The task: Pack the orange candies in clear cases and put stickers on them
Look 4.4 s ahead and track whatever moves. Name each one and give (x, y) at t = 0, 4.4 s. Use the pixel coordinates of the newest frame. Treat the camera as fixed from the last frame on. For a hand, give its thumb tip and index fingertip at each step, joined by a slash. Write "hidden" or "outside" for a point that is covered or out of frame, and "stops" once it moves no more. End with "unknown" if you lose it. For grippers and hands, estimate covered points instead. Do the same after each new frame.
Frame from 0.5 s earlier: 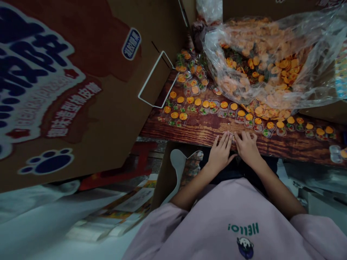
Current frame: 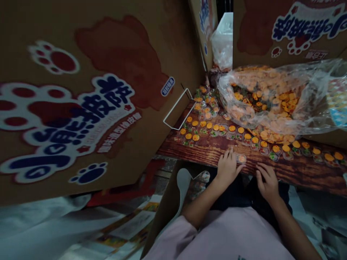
left hand: (243, 163)/(236, 154) (205, 188)/(206, 185)
right hand: (257, 173)/(254, 167) (302, 95)/(296, 101)

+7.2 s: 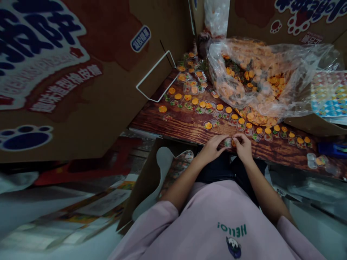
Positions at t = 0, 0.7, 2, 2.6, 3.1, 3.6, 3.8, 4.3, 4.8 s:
clear case with orange candy: (230, 143) (236, 148) (193, 76) hidden hidden hidden hidden hidden hidden
clear case with orange candy: (210, 125) (210, 125) (210, 125) (211, 126) (231, 142) (234, 145) (231, 142) stops
clear plastic lid: hidden hidden hidden hidden (232, 137) (237, 145) stops
left hand: (227, 147)/(229, 136) (237, 167)/(235, 148) (195, 87)/(195, 76) (214, 132)/(208, 119) (228, 146)/(230, 131) (231, 150)/(238, 134) (231, 146)/(237, 136) (231, 146)/(232, 136) (229, 146)/(232, 136)
right hand: (234, 138)/(233, 138) (233, 157)/(236, 144) (261, 119)/(257, 110) (273, 118)/(266, 113) (232, 135)/(228, 134) (244, 138)/(242, 137) (240, 153)/(241, 147) (237, 151)/(234, 148) (238, 143)/(236, 145)

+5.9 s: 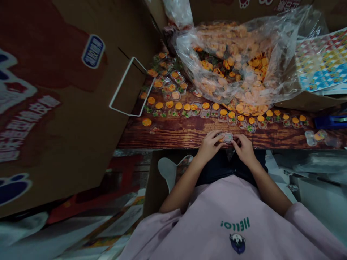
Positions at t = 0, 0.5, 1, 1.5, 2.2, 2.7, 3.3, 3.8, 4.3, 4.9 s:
clear case with orange candy: (224, 138) (224, 137) (224, 139) (221, 143) (189, 123) hidden hidden hidden hidden hidden
clear case with orange candy: (148, 124) (148, 124) (148, 124) (148, 124) (148, 124) (139, 109) (186, 132) (230, 142) stops
clear plastic lid: (228, 137) (227, 137) (225, 139) (222, 142) (194, 122) hidden hidden hidden hidden hidden
clear plastic lid: hidden hidden hidden hidden hidden hidden (241, 143) (236, 142) (230, 142) (230, 142)
left hand: (225, 143)/(226, 136) (225, 142)/(224, 137) (226, 151)/(225, 137) (222, 147)/(223, 140) (188, 124)/(186, 121) (141, 104)/(141, 102) (184, 136)/(183, 131) (224, 144)/(226, 133) (225, 144)/(223, 134) (229, 150)/(219, 134)
right hand: (232, 141)/(232, 138) (230, 137)/(226, 132) (224, 150)/(224, 137) (227, 148)/(221, 138) (235, 112)/(233, 111) (251, 81)/(250, 81) (242, 143)/(241, 144) (238, 138)/(234, 138) (236, 142)/(233, 144) (238, 140)/(228, 137)

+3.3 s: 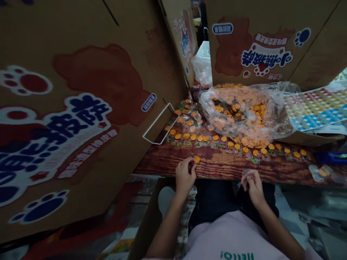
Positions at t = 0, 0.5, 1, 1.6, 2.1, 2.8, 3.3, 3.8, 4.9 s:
clear case with orange candy: (196, 160) (236, 173) (234, 172) (236, 173) (235, 173) (234, 175) (206, 150) hidden hidden
clear plastic lid: (247, 174) (242, 172) (236, 173) (237, 173) (236, 172) (235, 173) (207, 148) hidden hidden
left hand: (194, 164)/(194, 160) (230, 174)/(232, 163) (231, 175)/(229, 164) (235, 181)/(226, 164) (234, 182)/(235, 168) (230, 176)/(232, 171) (198, 147)/(198, 146) (172, 130)/(170, 127) (216, 172)/(213, 162)
right hand: (248, 174)/(247, 175) (244, 168)/(240, 168) (242, 173)/(239, 174) (243, 170)/(234, 167) (239, 173)/(236, 169) (240, 177)/(234, 172) (244, 145)/(243, 143) (248, 117)/(247, 118) (251, 158)/(251, 160)

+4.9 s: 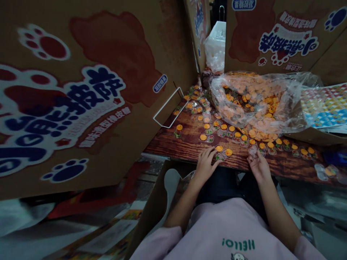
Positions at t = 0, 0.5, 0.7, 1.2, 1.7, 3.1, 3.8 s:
clear case with orange candy: (227, 154) (227, 154) (227, 154) (239, 158) (241, 159) (242, 160) (246, 162)
clear case with orange candy: (219, 152) (230, 148) (221, 146) stops
clear plastic lid: (253, 151) (255, 158) (251, 160) (250, 161) (249, 162) (243, 159) (247, 161)
left hand: (220, 160)/(218, 151) (226, 156)/(227, 149) (221, 154)/(219, 148) (228, 155)/(230, 153) (234, 158)/(237, 155) (240, 164)/(242, 155) (245, 169)/(246, 158)
right hand: (257, 150)/(256, 153) (255, 154)/(251, 151) (251, 157)/(248, 155) (251, 157)/(248, 156) (251, 160)/(248, 157) (247, 156)/(245, 153) (251, 172)/(245, 160)

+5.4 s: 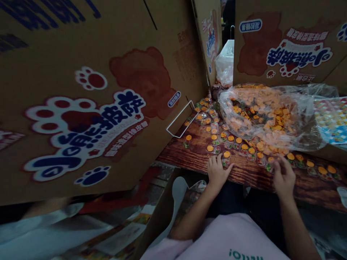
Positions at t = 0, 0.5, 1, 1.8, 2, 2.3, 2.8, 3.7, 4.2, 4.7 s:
clear case with orange candy: (226, 158) (247, 177) (250, 178) (249, 174) (248, 173) (247, 176) (220, 147) hidden hidden hidden
clear plastic lid: (275, 162) (250, 176) (250, 177) (249, 174) (248, 173) (247, 176) (220, 148) hidden hidden hidden
left hand: (233, 163)/(222, 154) (241, 180)/(245, 166) (246, 181)/(249, 174) (248, 187)/(251, 174) (247, 185)/(249, 170) (246, 180)/(245, 169) (216, 149)/(215, 146) (207, 136)/(206, 131) (206, 129)/(208, 124) (219, 145)/(217, 136)
right hand: (275, 162)/(274, 154) (258, 176)/(252, 169) (255, 178)/(251, 171) (251, 184)/(250, 173) (247, 186)/(248, 172) (250, 179)/(249, 177) (257, 172)/(256, 168) (283, 164)/(281, 162) (286, 170)/(285, 169) (289, 179)/(288, 177)

